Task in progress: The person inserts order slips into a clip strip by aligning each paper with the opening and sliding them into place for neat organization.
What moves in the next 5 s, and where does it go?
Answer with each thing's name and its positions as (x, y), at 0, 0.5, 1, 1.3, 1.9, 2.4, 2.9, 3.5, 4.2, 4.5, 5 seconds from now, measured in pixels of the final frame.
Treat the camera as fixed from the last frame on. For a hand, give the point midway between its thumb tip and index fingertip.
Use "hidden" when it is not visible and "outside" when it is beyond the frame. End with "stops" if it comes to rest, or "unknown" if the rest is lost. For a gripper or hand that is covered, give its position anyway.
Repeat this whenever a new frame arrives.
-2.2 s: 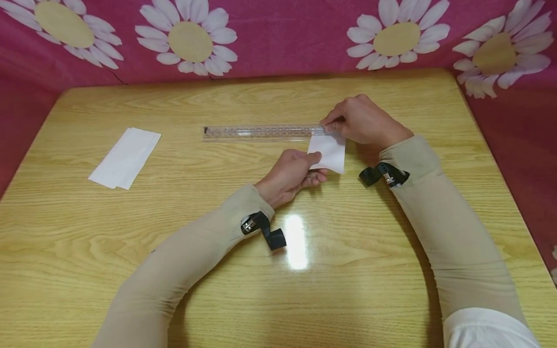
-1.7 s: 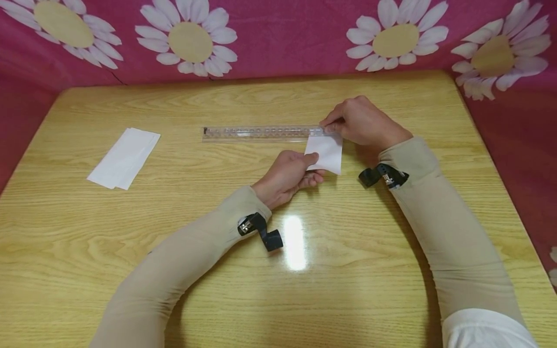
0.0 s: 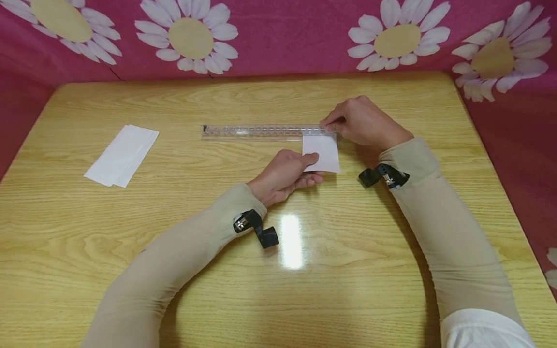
white paper order slip: (320, 153) (322, 152) (319, 153) (317, 152) (313, 153) (308, 152) (304, 152) (300, 152) (296, 152) (294, 152) (291, 152)
left hand: (323, 162) (325, 161) (322, 162) (320, 162) (315, 162) (310, 161) (306, 161) (303, 161) (299, 161) (298, 161) (294, 160)

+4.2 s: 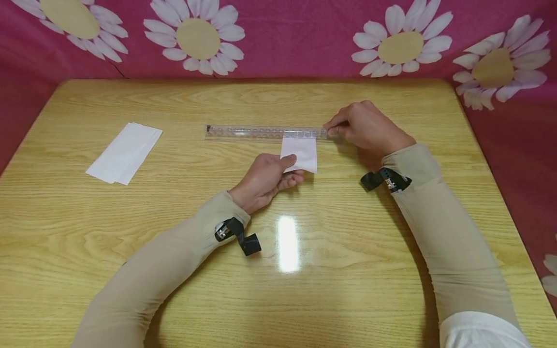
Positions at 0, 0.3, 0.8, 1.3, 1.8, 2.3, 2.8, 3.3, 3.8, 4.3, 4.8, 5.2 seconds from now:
white paper order slip: (299, 154) (297, 154) (294, 154) (291, 153) (288, 153) (284, 153) (280, 152) (277, 153) (273, 152) (270, 152) (264, 152) (262, 151)
left hand: (302, 162) (301, 162) (297, 162) (294, 161) (291, 162) (287, 161) (284, 162) (280, 160) (276, 161) (273, 161) (268, 162) (265, 160)

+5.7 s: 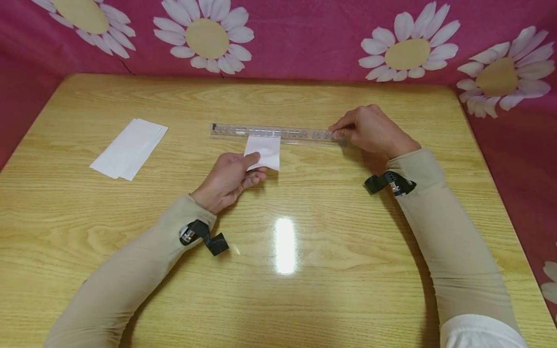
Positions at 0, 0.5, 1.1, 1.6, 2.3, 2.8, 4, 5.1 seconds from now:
white paper order slip: (263, 151) (259, 151) (253, 151) (249, 150) (243, 150) (239, 150) (231, 147) (227, 148)
left hand: (267, 160) (263, 160) (258, 160) (254, 159) (248, 160) (244, 159) (236, 156) (233, 156)

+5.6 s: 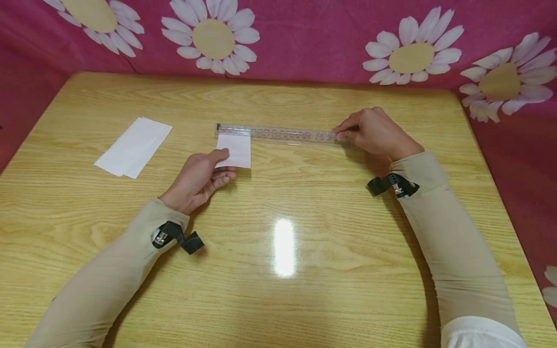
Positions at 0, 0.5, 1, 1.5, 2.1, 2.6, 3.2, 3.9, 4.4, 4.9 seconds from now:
left hand: (237, 157) (235, 160) (233, 160) (230, 160) (209, 157) (193, 131) (162, 101) (146, 98) (133, 96) (125, 96)

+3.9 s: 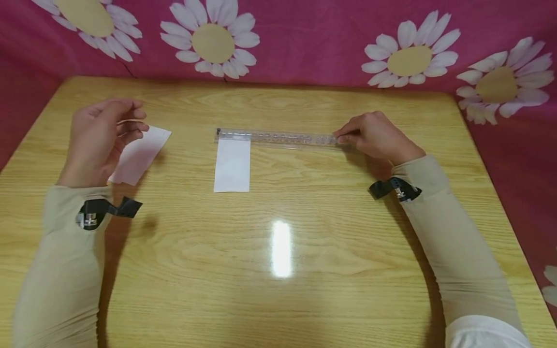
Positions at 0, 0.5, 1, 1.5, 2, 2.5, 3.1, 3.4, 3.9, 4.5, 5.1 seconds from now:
white paper order slip: (136, 157) (136, 157) (136, 157) (136, 157) (136, 157) (136, 157) (136, 157) (131, 151) (131, 150) (130, 148) (126, 141)
left hand: (147, 104) (133, 101) (125, 101) (125, 114) (126, 134) (123, 141) (127, 152) (128, 157) (127, 158) (123, 153) (122, 149)

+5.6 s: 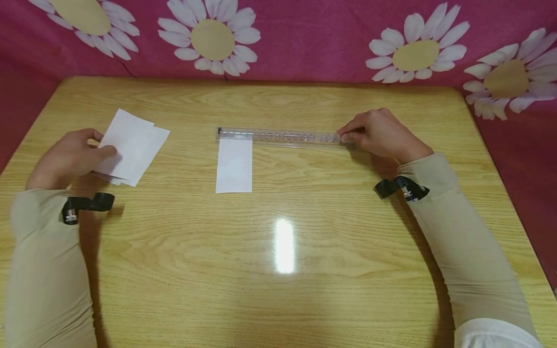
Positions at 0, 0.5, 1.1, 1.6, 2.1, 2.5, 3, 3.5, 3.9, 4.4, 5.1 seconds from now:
white paper order slip: (124, 144) (127, 145) (128, 137) (132, 131) (135, 128) (133, 130) (140, 124) (149, 123) (158, 121) (187, 126) (230, 136)
left hand: (122, 147) (131, 147) (136, 145) (138, 137) (139, 134) (138, 132) (147, 135) (155, 133) (163, 131) (192, 136) (235, 143)

